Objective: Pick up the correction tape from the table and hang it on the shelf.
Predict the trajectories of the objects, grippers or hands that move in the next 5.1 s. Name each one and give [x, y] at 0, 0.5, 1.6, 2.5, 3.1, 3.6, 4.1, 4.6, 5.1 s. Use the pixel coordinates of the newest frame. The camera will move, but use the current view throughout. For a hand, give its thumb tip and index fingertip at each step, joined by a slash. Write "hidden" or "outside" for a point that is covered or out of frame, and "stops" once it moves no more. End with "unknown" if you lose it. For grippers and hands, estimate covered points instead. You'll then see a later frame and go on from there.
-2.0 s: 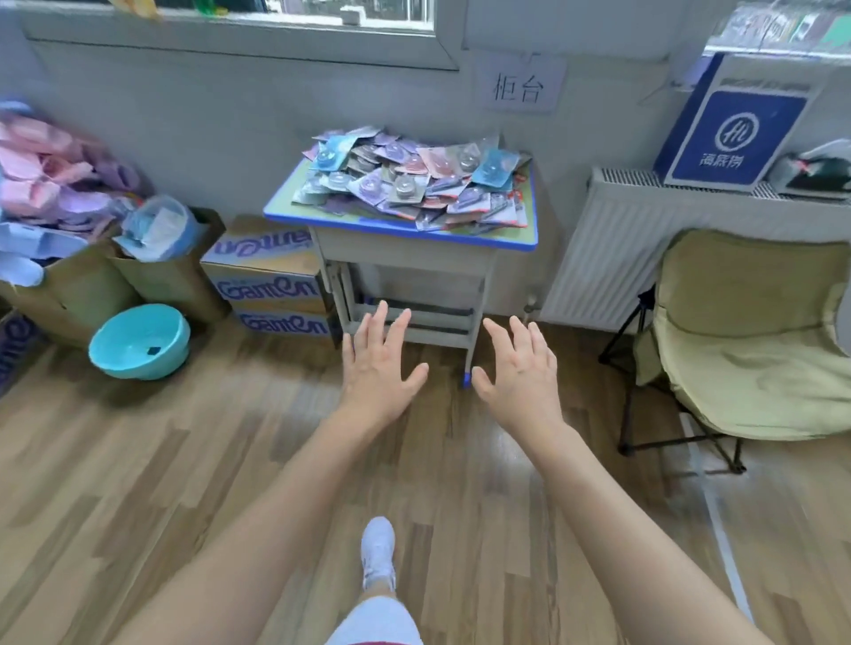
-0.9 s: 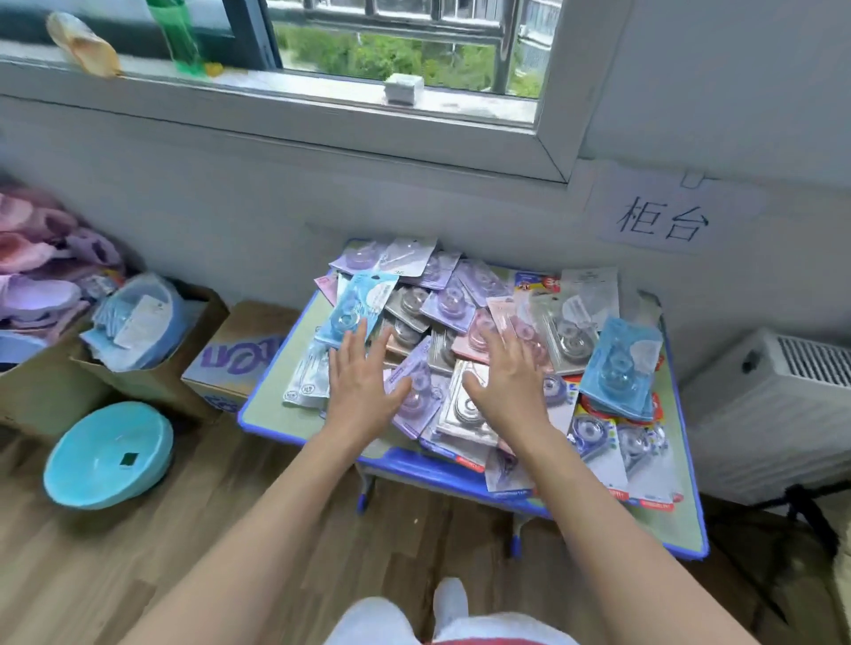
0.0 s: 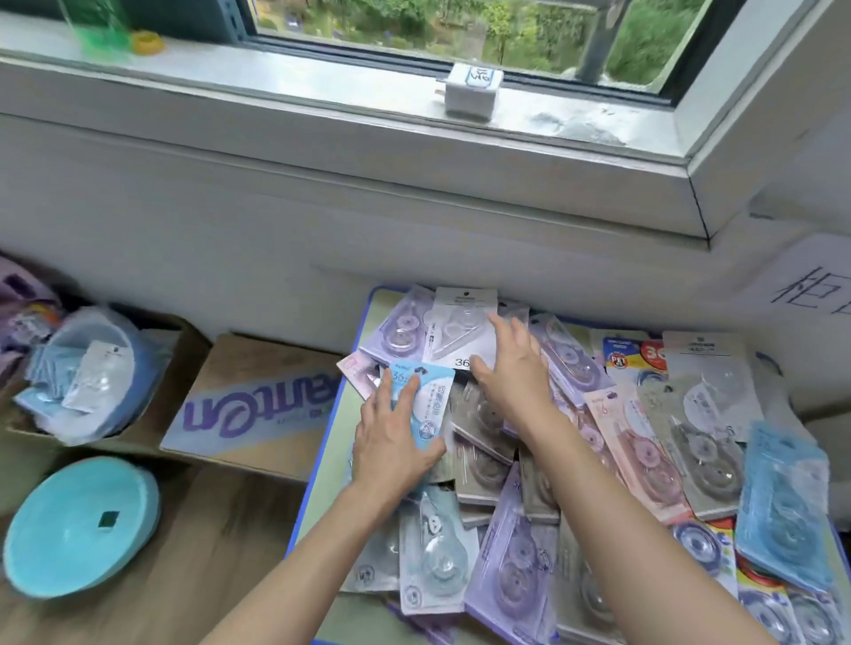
blue correction tape pack: [415, 415] [379, 401] [453, 511] outside outside hidden hidden hidden hidden
white correction tape pack: [463, 328] [463, 326] [573, 437] outside hidden hidden hidden hidden hidden
left hand: [440, 431]/[413, 366] [406, 418]/[382, 356] [476, 524]/[452, 441] outside outside unknown
right hand: [473, 356]/[491, 313] [416, 344]/[457, 305] [530, 478]/[585, 409] outside unknown

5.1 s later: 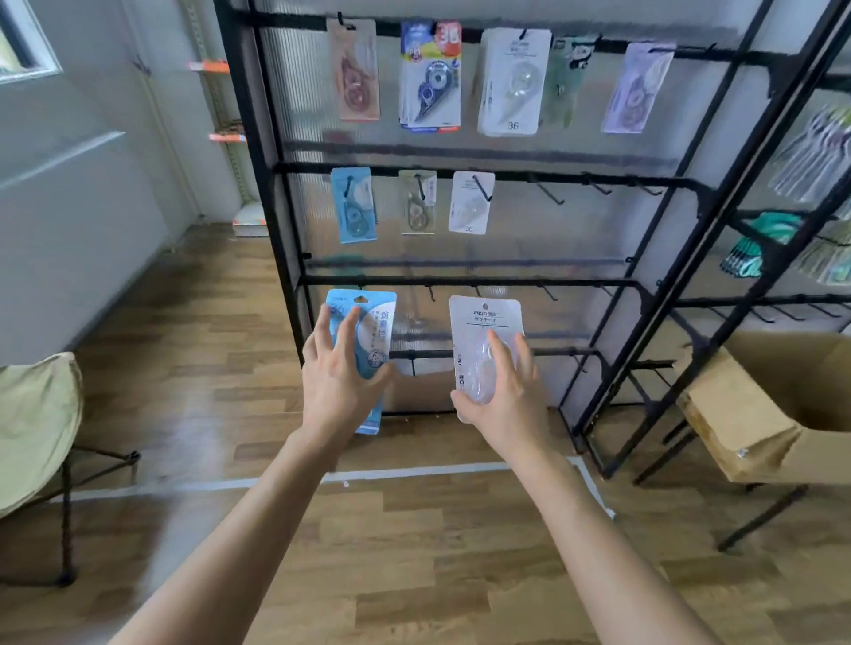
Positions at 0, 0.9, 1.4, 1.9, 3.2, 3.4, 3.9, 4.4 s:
blue correction tape pack: [359, 356] [345, 236] [349, 232] [353, 211] stops
white correction tape pack: [487, 352] [435, 234] [427, 213] [419, 218] [490, 247] [489, 250] [482, 242] [472, 222]
left hand: [387, 359]/[358, 305] [366, 235]/[349, 198] [367, 233]/[350, 197] [370, 218]/[356, 182] [449, 192]/[440, 162] [451, 184]/[443, 156] [446, 190]/[438, 164] [443, 187]/[436, 161]
right hand: [454, 390]/[490, 328] [403, 240]/[432, 198] [397, 221]/[418, 176] [398, 225]/[414, 176] [469, 249]/[491, 212] [470, 254]/[493, 214] [467, 250]/[484, 210] [470, 229]/[473, 189]

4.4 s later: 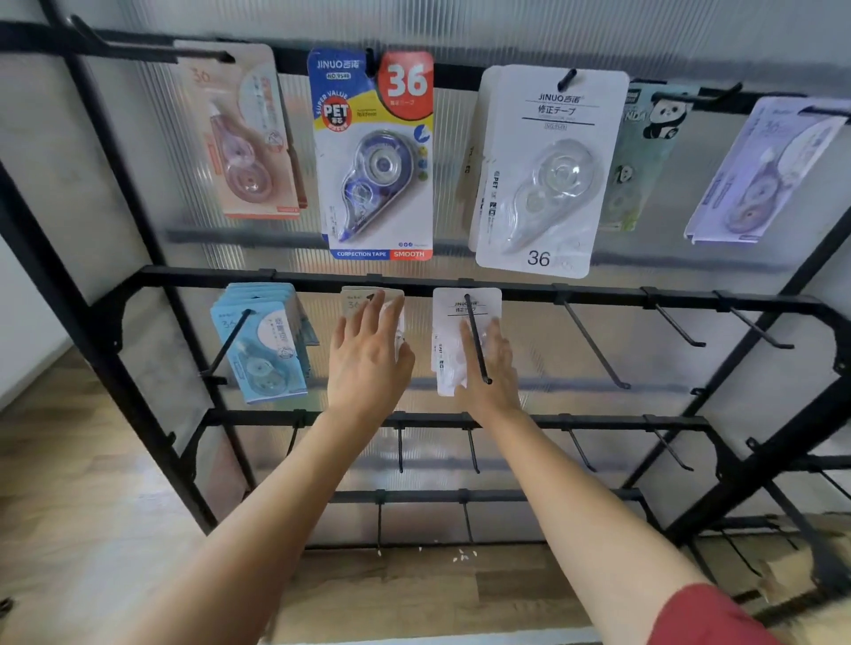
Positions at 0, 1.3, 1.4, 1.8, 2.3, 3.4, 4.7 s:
left hand: [405, 335]/[395, 288] outside/[311, 620] outside outside unknown
right hand: [458, 378]/[465, 316] outside/[456, 644] outside outside unknown

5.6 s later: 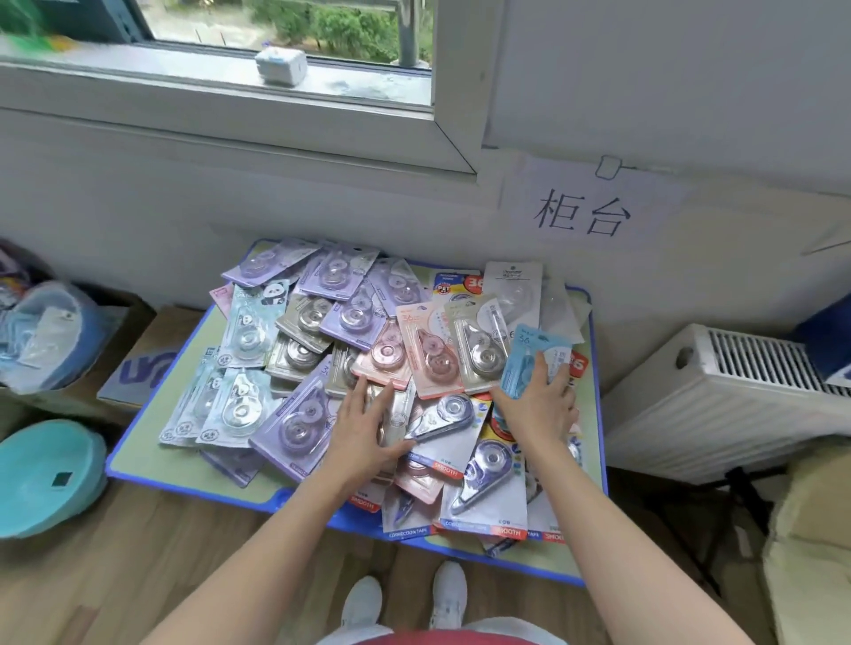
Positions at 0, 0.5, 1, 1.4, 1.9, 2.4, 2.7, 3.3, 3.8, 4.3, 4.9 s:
gray-beige correction tape pack: [387, 423] [374, 436] [325, 524] outside outside hidden hidden hidden hidden hidden hidden
blue correction tape pack: [535, 371] [533, 401] [441, 636] outside hidden hidden hidden hidden hidden hidden hidden
left hand: [412, 437]/[389, 375] [395, 457]/[381, 398] [333, 579]/[359, 482] outside outside unknown
right hand: [493, 382]/[544, 350] [494, 408]/[543, 364] [431, 567]/[506, 528] outside unknown

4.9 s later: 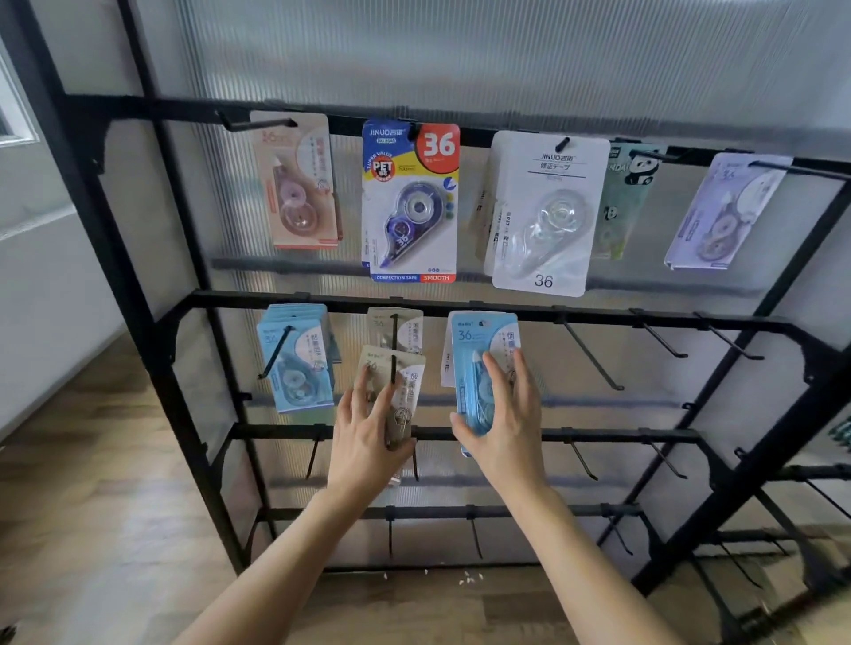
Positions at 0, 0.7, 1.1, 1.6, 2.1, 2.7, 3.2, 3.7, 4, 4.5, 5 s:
gray-beige correction tape pack: [388, 403] [397, 347] stops
blue correction tape pack: [484, 378] [481, 377] [481, 383] [467, 464] [359, 451] [266, 431] [282, 399] [288, 369] [288, 369] [294, 365] [294, 365]
left hand: [412, 439]/[393, 371] [412, 396]/[387, 331] [389, 425]/[364, 364] [348, 491]/[308, 426] [253, 462]/[222, 394] [188, 410]/[166, 346] [201, 403]/[182, 343] [241, 408]/[232, 345] [246, 410]/[238, 350] [253, 482]/[250, 416] [269, 603]/[264, 521]
right hand: [450, 414]/[485, 356] [450, 423]/[481, 357] [455, 419]/[478, 356] [435, 526]/[462, 444] [320, 501]/[350, 426] [224, 482]/[257, 412] [250, 448]/[275, 385] [265, 411]/[290, 350] [278, 410]/[287, 346] [289, 483]/[314, 424] [313, 629]/[339, 548]

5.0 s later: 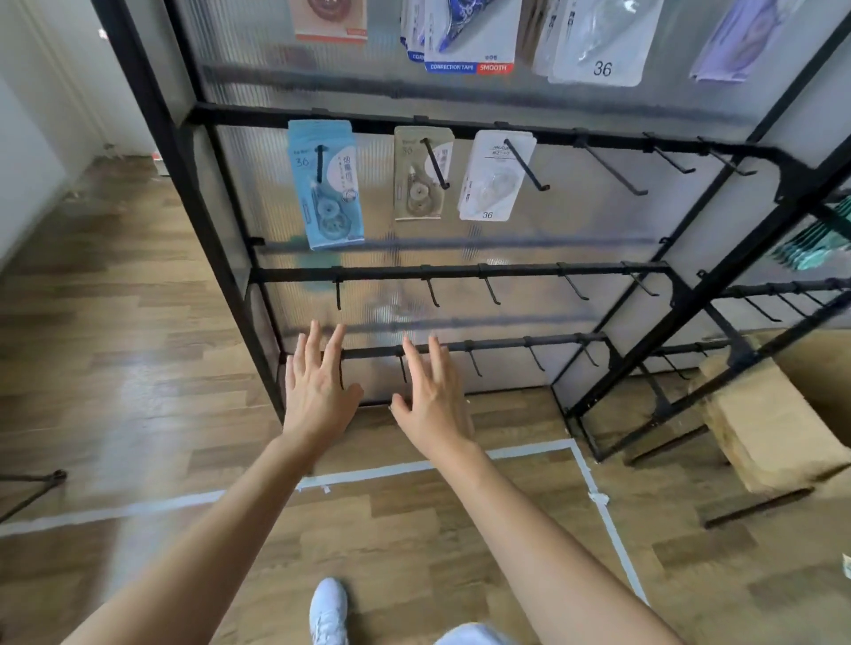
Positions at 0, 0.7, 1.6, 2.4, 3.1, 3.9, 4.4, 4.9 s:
left hand: [351, 379]/[336, 319] outside unknown
right hand: [395, 390]/[407, 334] outside/[300, 616] unknown

